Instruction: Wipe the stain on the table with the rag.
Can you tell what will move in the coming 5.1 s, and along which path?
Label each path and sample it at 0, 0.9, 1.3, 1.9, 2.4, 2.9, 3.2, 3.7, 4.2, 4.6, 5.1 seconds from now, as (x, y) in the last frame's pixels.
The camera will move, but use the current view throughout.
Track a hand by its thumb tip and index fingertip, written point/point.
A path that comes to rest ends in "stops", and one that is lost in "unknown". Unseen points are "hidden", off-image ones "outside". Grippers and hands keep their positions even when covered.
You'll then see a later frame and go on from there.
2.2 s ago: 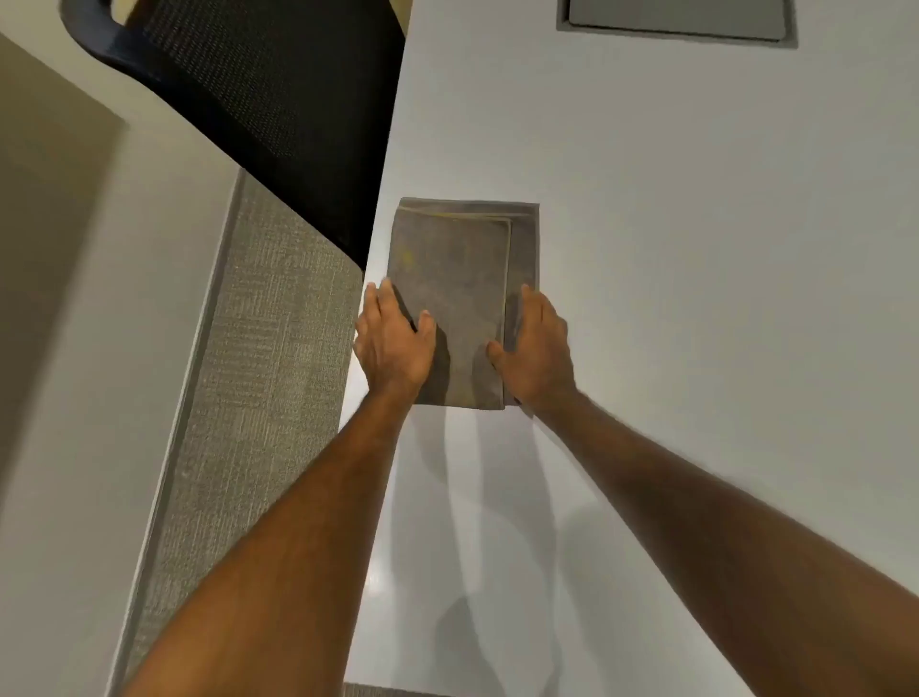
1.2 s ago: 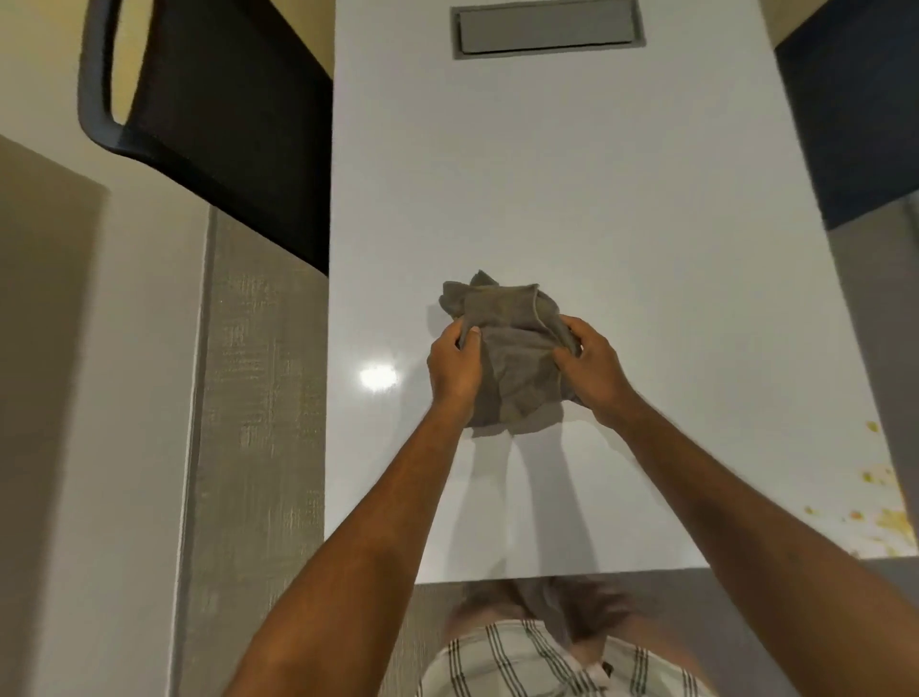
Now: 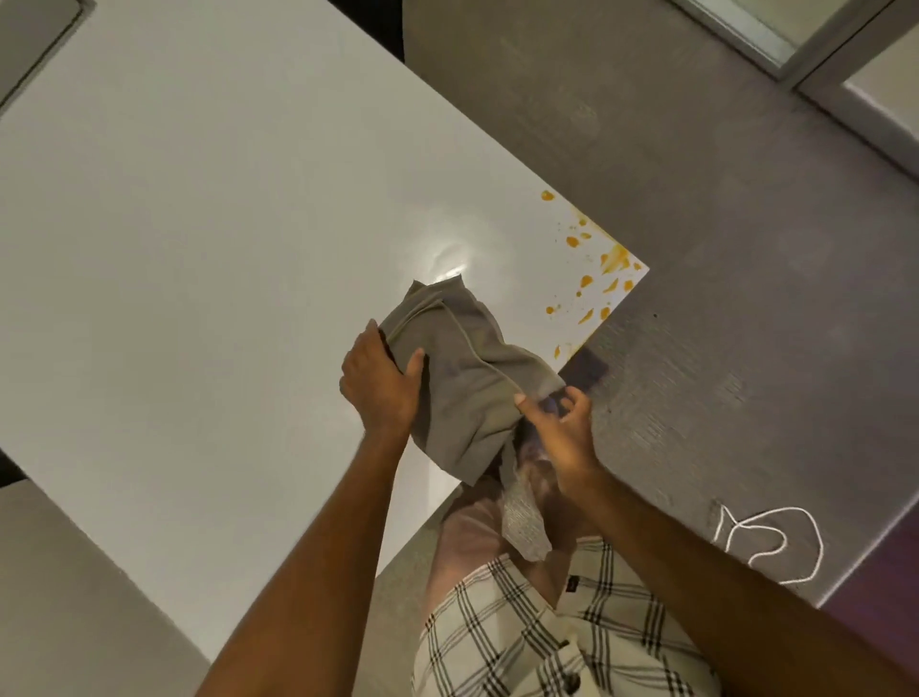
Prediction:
gray cloth rag: (465, 381) (471, 410) (483, 407) (558, 320) (569, 264) (553, 299) (514, 364) (536, 327) (541, 257) (487, 201) (438, 144)
left hand: (421, 347)/(375, 329) (445, 451)/(429, 479) (434, 310)/(419, 294) (441, 279)/(422, 249) (443, 277)/(423, 244) (444, 277)/(423, 243) (447, 275)/(423, 243) (450, 268)/(426, 240) (448, 269)/(426, 238) (449, 273)/(426, 241) (456, 277)/(431, 247)
right hand: (516, 400)/(564, 391) (467, 392)/(540, 379) (464, 384)/(520, 367) (539, 295)/(586, 262) (557, 230)/(598, 196) (533, 294)/(576, 254) (498, 362)/(523, 324) (511, 312)/(558, 276) (524, 243)/(543, 190) (459, 195)/(467, 142) (412, 143)/(408, 91)

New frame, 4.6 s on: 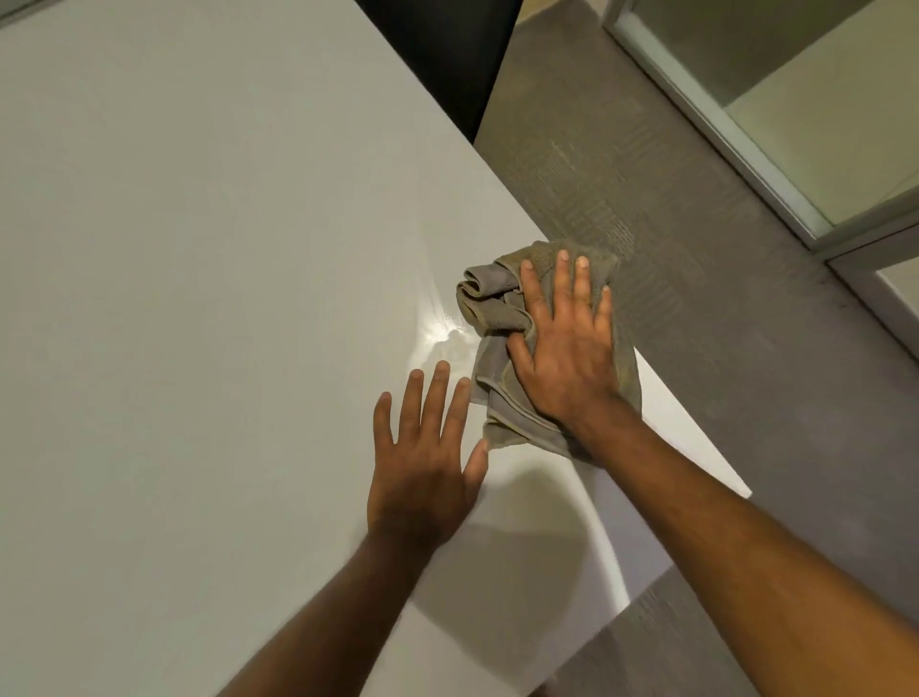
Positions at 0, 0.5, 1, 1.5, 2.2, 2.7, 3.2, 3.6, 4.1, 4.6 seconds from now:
gray cloth rag: (550, 348) (498, 258) (630, 460) outside (599, 435) (495, 618) (513, 409) (476, 277) (534, 314) (458, 645)
left hand: (480, 435)/(455, 379) (488, 444)/(460, 389) (475, 435)/(450, 377) (470, 438)/(447, 381) (475, 439)/(452, 381) (414, 414)/(394, 361) (380, 395)/(349, 346) stops
right hand: (514, 331)/(538, 266) (464, 248)/(474, 185) (616, 438)/(646, 375) (398, 694)/(452, 619) (585, 408)/(637, 360) (465, 600)/(499, 533) (480, 403)/(491, 335) (450, 257)/(476, 198) (519, 310)/(539, 248) (429, 637)/(475, 566)

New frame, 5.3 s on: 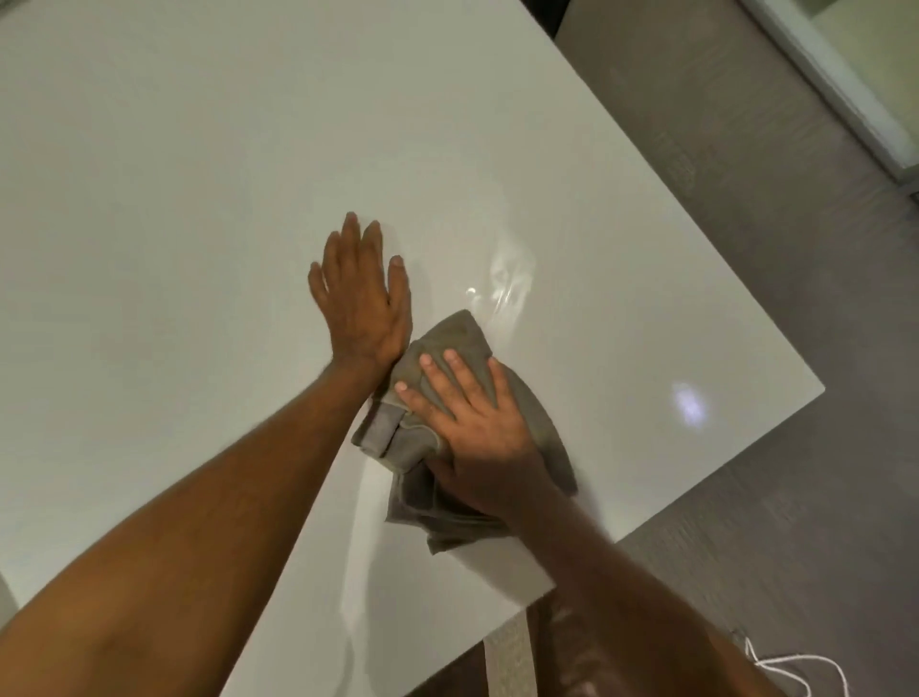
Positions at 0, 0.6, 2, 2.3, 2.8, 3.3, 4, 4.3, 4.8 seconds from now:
gray cloth rag: (462, 434) (513, 165) (534, 567) (525, 553) (653, 501) (775, 363) (596, 547) (679, 481) (758, 395)
left hand: (389, 263)/(367, 230) (406, 265)/(364, 227) (619, 330)/(609, 278) (644, 324)/(631, 270) (640, 324)/(630, 277) (639, 326)/(628, 274) (650, 330)/(632, 274) (640, 328)/(626, 278) (643, 323)/(621, 270)
right hand: (431, 427)/(418, 370) (487, 146)/(492, 83) (539, 556)/(621, 555) (522, 546)/(582, 542) (650, 481)/(734, 500) (824, 351)/(878, 350) (586, 543)/(662, 531) (667, 460)/(765, 470) (768, 395)/(827, 350)

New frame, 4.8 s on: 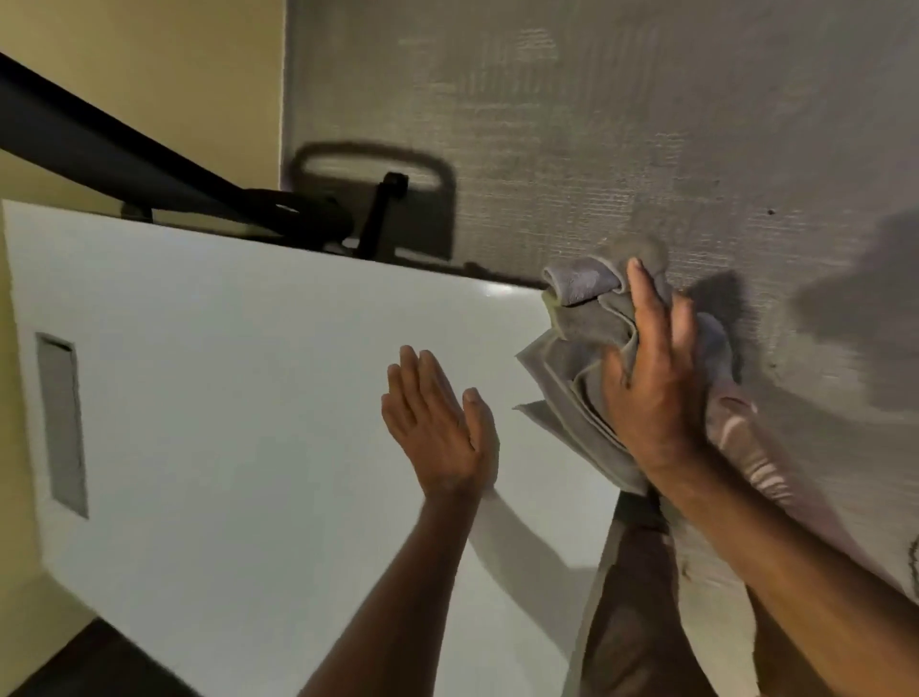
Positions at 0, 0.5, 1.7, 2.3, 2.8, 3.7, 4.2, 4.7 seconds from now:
gray cloth rag: (610, 366) (607, 346) (335, 288) (537, 336) (348, 294) (581, 349) (490, 325) (315, 285)
left hand: (462, 392)/(418, 357) (451, 387)/(404, 359) (406, 382)/(366, 387) stops
right hand: (628, 350)/(639, 268) (620, 336)/(587, 262) (306, 274)/(290, 217) (516, 314)/(504, 258) (330, 292)/(273, 249) (580, 334)/(520, 303) (464, 315)/(407, 287) (292, 282)/(237, 254)

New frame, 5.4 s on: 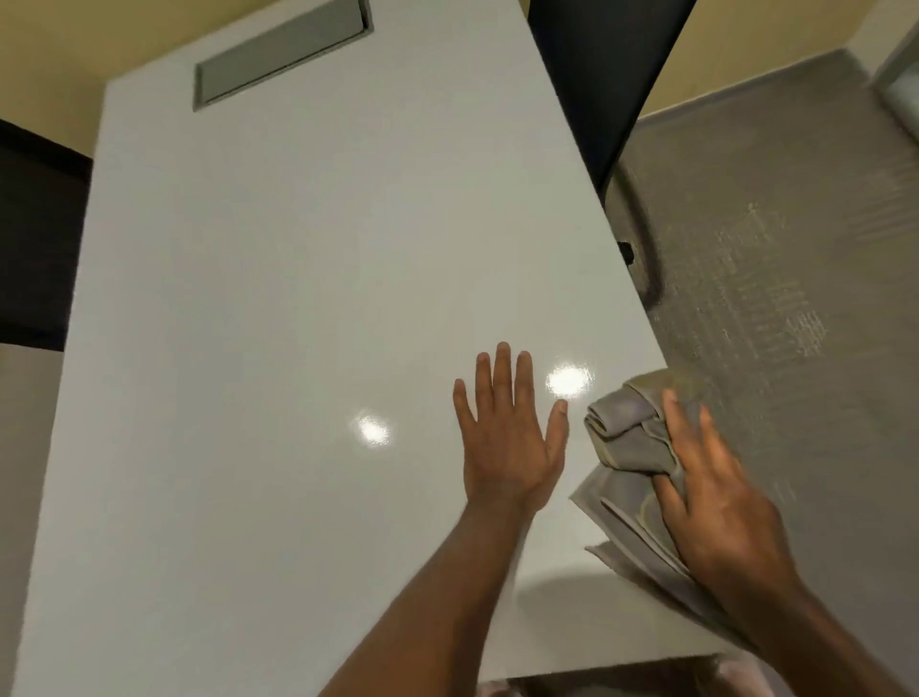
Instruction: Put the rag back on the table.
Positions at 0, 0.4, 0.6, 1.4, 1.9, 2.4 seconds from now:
gray cloth rag: (663, 496) (593, 558) (469, 550) (385, 624) (320, 569) (94, 391)
left hand: (554, 402)/(517, 359) (483, 434)/(477, 386) (356, 471)/(354, 431) (351, 559)/(333, 537) (240, 526)/(264, 529) (19, 374)/(49, 380)
right hand: (656, 492)/(677, 403) (556, 543)/(602, 482) (432, 540)/(467, 473) outside (375, 599)/(400, 595) (128, 347)/(157, 344)

